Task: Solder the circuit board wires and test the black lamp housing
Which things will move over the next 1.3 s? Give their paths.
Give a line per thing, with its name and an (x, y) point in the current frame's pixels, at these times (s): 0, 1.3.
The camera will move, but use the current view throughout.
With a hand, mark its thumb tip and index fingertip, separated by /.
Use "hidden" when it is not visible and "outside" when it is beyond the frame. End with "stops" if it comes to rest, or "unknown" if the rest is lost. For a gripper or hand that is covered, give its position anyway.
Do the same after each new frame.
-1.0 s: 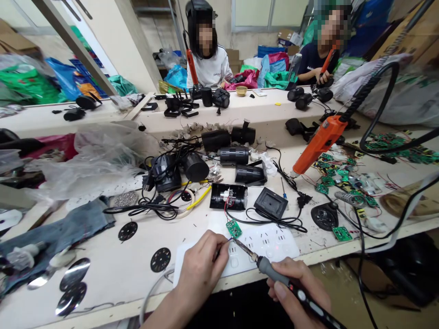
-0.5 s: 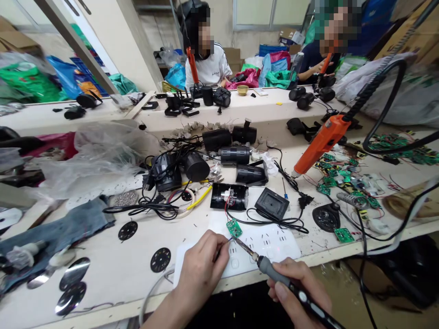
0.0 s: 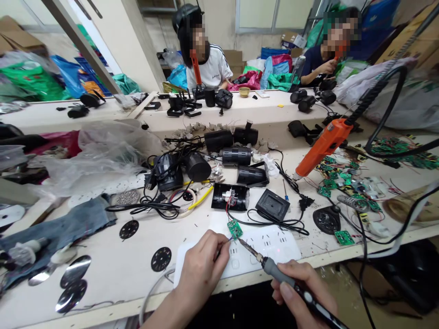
grey and black soldering iron: (284, 280) (277, 272)
right hand: (283, 282)/(279, 272) (274, 272)/(270, 265)

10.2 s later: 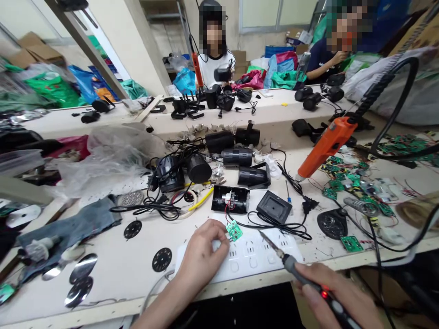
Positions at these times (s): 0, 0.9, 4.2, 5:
grey and black soldering iron: (305, 279) (271, 268) (330, 282) (385, 218)
small green circuit board: (234, 231) (237, 231) (235, 230) (233, 222)
left hand: (225, 239)/(225, 247) (226, 240)/(228, 246) (229, 237)/(226, 244) (216, 243)/(212, 240)
right hand: (308, 285)/(298, 270) (276, 274)/(267, 265) (336, 285)/(325, 272) (355, 228)/(377, 221)

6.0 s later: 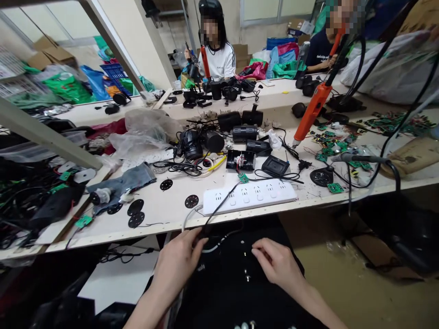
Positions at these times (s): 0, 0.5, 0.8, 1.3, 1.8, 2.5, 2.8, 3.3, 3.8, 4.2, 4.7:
small green circuit board: (243, 178) (245, 167) (247, 158) (248, 157) (248, 156) stops
bundled black power cord: (202, 239) (231, 224) (231, 205) (238, 197) (245, 202) (271, 169) (273, 165) (267, 171) (266, 173) (263, 179) (261, 180)
left hand: (202, 238)/(203, 232) (217, 212)/(214, 216) (218, 189)/(211, 184) (221, 184)/(220, 189) (236, 187)/(232, 188) (251, 156)/(248, 161) (252, 176)/(246, 162) (242, 207)/(239, 186) (227, 181)/(224, 170) (224, 161)/(221, 153) (225, 203)/(224, 186)
right hand: (257, 249)/(254, 254) (246, 237)/(243, 225) (244, 209)/(238, 215) (261, 202)/(249, 199) (267, 209)/(252, 212) (293, 186)/(287, 190) (292, 174)/(288, 175) (285, 177)/(285, 180) (287, 175)/(285, 184) (285, 183)/(282, 189) (284, 182)/(283, 188)

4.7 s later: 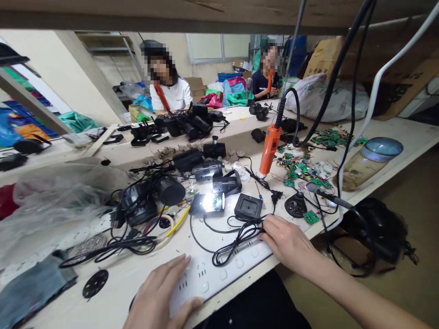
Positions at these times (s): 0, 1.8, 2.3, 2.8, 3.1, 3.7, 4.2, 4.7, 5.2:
small green circuit board: (215, 202) (215, 202) (215, 202) (215, 202) (215, 202) (214, 198) (212, 227) (221, 245) (234, 267)
open black lamp housing: (207, 203) (207, 203) (207, 203) (207, 203) (208, 204) (206, 201) (201, 242) (211, 265) (232, 290)
bundled black power cord: (238, 240) (238, 240) (240, 234) (244, 225) (246, 224) (255, 228) (261, 230) (265, 235) (271, 242)
right hand: (263, 231)/(265, 240) (262, 228)/(264, 238) (265, 222)/(268, 231) (268, 218)/(276, 228) (270, 221)/(272, 227) (279, 221)/(277, 214) (229, 282)/(212, 280) (248, 268)/(244, 252) (268, 278)/(253, 276)

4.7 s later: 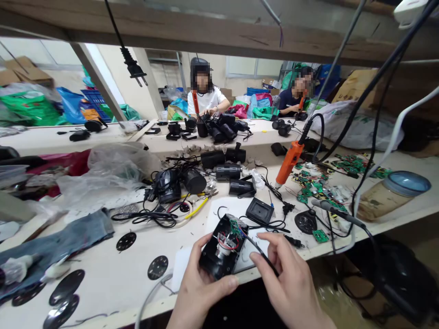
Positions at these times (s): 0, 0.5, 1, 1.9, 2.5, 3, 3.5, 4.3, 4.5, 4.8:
small green circuit board: (237, 230) (246, 249) (254, 251) (270, 257) (275, 303) (260, 287) (257, 289) (253, 290) (253, 293) (253, 295)
open black lamp housing: (224, 247) (236, 276) (240, 283) (234, 269) (247, 270) (248, 263) (250, 264) (248, 264) (248, 266) (248, 269)
bundled black power cord: (276, 233) (280, 238) (293, 251) stops
left hand: (238, 271)/(216, 236) (214, 257)/(225, 255) (227, 272)/(242, 271) (223, 266)/(226, 250) (235, 265)/(232, 245) (239, 262)/(238, 243) (239, 262)/(240, 243) (234, 262)/(239, 246) stops
right hand: (258, 253)/(256, 240) (275, 265)/(263, 257) (286, 259)/(267, 252) (292, 260)/(292, 272) (285, 278)/(297, 301) (273, 276)/(273, 294) (275, 277)/(273, 297) (267, 284)/(271, 309) (267, 282)/(269, 305) (266, 286)/(270, 311)

